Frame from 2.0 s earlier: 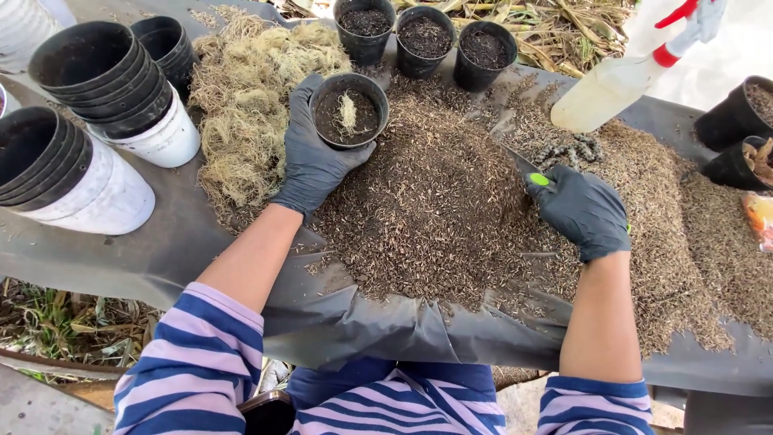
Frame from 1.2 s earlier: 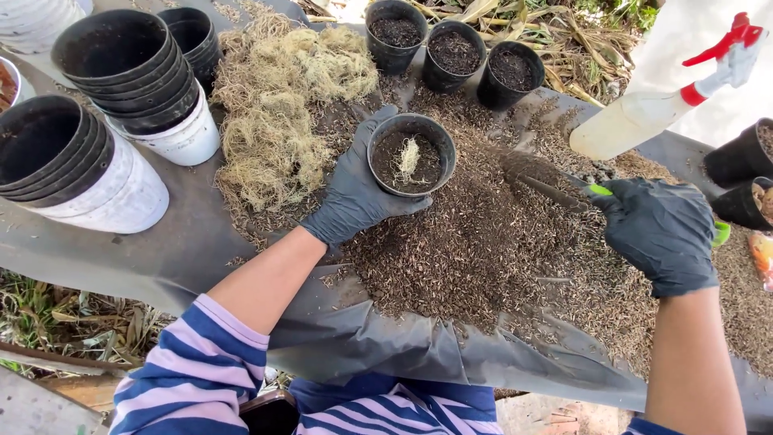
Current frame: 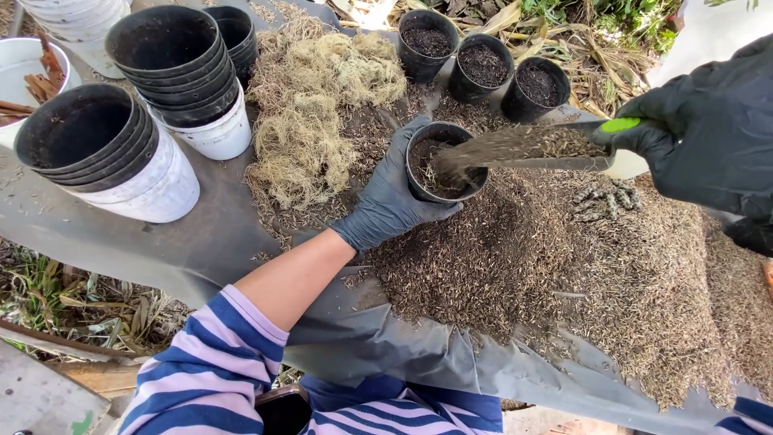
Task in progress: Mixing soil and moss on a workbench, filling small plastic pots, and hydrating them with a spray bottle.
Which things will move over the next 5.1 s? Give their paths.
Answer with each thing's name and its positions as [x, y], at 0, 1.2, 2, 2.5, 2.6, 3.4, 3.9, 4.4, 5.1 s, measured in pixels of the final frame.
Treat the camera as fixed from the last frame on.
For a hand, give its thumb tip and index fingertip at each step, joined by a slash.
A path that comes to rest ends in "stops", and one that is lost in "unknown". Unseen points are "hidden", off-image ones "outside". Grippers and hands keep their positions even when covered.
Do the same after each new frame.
garden trowel with green and gray handle: [586, 141] [589, 119] [622, 226] [628, 215] [635, 208] [594, 135] [612, 141] [561, 178] [584, 185]
right hand: [609, 122]/[607, 130] [629, 73]/[685, 135] [623, 219]/[628, 213] [639, 217]/[654, 204] [644, 208]/[656, 196] [608, 148]/[607, 134] [594, 164]/[628, 166] [588, 173]/[617, 178] [571, 169]/[607, 184]

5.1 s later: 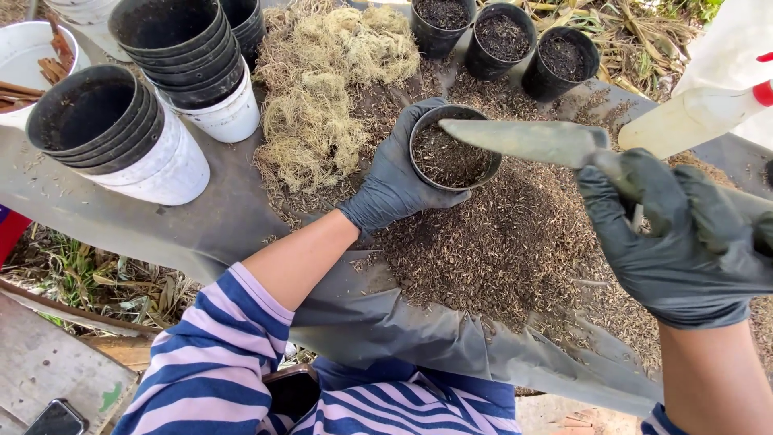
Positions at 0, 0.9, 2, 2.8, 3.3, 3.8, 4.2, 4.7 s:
garden trowel with green and gray handle: [586, 147] [600, 201] [588, 166] stops
white spray bottle with red trigger: [700, 116] [700, 116] [704, 117] [717, 194] [659, 303] [594, 279] [585, 277] [595, 282]
left hand: [465, 191]/[446, 106] [467, 191]/[442, 104] [462, 198]/[447, 105] [463, 202]/[449, 108] [470, 200]/[455, 111] [475, 199]/[461, 112] stops
right hand: [595, 148]/[635, 164] [600, 208]/[607, 210] [762, 50]/[741, 72] outside [661, 263]/[657, 221] [582, 241]/[563, 204] [557, 228]/[555, 192] [562, 216]/[562, 186]

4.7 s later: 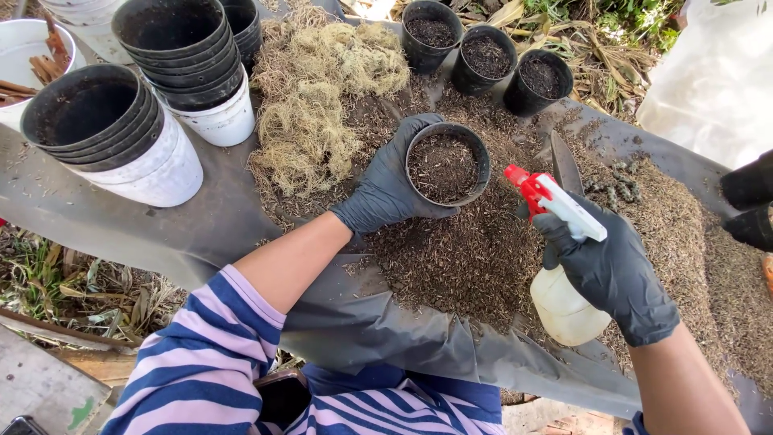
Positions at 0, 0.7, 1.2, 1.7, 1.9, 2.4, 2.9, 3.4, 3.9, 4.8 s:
white spray bottle with red trigger: [568, 268] [559, 248] [552, 242] [539, 248] [535, 249] [526, 254] [530, 261] [540, 278] [561, 290] [567, 280]
right hand: [538, 217]/[537, 190] [522, 186]/[515, 200] [512, 182]/[507, 191] [490, 187]/[485, 172] [479, 188]/[481, 173] [472, 200]/[470, 176] [471, 210]/[468, 180] [482, 230]/[479, 208] [507, 240]/[501, 228] [538, 238]/[521, 199]

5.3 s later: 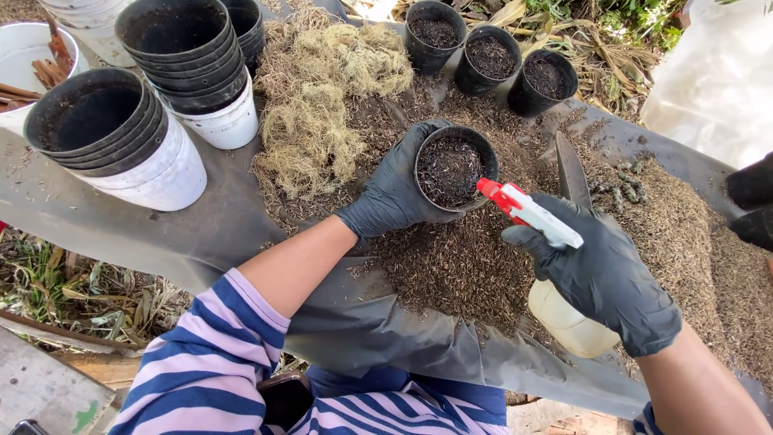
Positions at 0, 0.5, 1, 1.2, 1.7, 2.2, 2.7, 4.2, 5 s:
white spray bottle with red trigger: [564, 283] [571, 274] [559, 272] [558, 275] [568, 287] [554, 288] [569, 259] [531, 275] [573, 286]
right hand: [534, 243]/[518, 205] [530, 216]/[524, 189] [520, 227]/[530, 160] [519, 233]/[506, 190] [526, 237]/[520, 210] [511, 241]/[505, 201] [524, 200]/[536, 163] [484, 223]/[480, 192] [533, 229]/[535, 196]

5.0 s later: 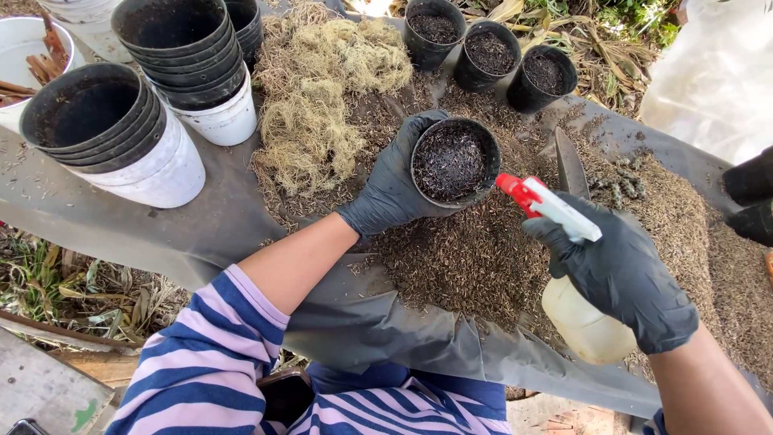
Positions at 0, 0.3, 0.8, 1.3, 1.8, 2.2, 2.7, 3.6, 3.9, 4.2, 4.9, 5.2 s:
small black plastic pot with soil: [455, 162] [454, 162] [455, 159] [451, 155] [444, 155] [443, 156] [440, 152] [594, 93] [615, 96] [593, 106] [584, 101] [586, 100]
white spray bottle with red trigger: [579, 282] [579, 269] [576, 264] [710, 153] [695, 120] [695, 135] [698, 130] stops
left hand: [473, 201]/[448, 116] [467, 199]/[445, 115] [470, 197]/[446, 113] [467, 193]/[448, 113] [437, 167]/[440, 119] [454, 200]/[437, 112] [457, 191]/[430, 111] [443, 156]/[405, 85] [429, 139]/[396, 80] [421, 130]/[392, 77] [419, 127]/[393, 78] [417, 125]/[391, 77]
right hand: [535, 225]/[536, 192] [542, 207]/[542, 191] [599, 191]/[549, 192] outside outside [768, 70]/outside [699, 114]/[739, 100] [562, 119]/[628, 40] [590, 99]/[655, 64] [638, 63]/[612, 94] [568, 88]/[604, 80] [561, 94]/[612, 73]

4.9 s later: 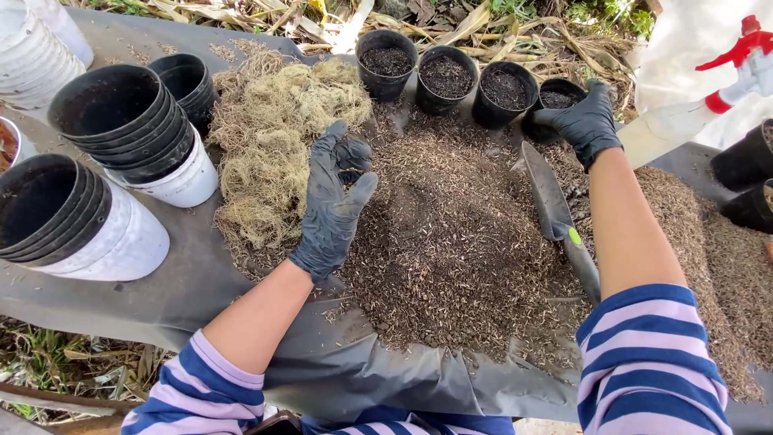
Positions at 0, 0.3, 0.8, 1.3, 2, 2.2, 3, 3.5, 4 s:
garden trowel with green and gray handle: [564, 228] [564, 228] [564, 228] [561, 225] [535, 186] [531, 182] [510, 150] [572, 170] [582, 168]
left hand: [374, 171]/[344, 125] [373, 169]/[342, 123] [378, 173]/[378, 145] [387, 192]/[368, 159] [419, 160]/[409, 146] [415, 153]/[405, 143] [394, 147]/[406, 122] [463, 219]/[428, 143] [467, 180]/[505, 153]
right hand: [536, 100]/[572, 86] [529, 108]/[578, 79] [567, 210]/[604, 180] [569, 263]/[587, 250] [546, 215]/[556, 196] [539, 208]/[555, 199] [529, 176]/[524, 164] [586, 188]/[586, 180] [596, 186]/[599, 175]

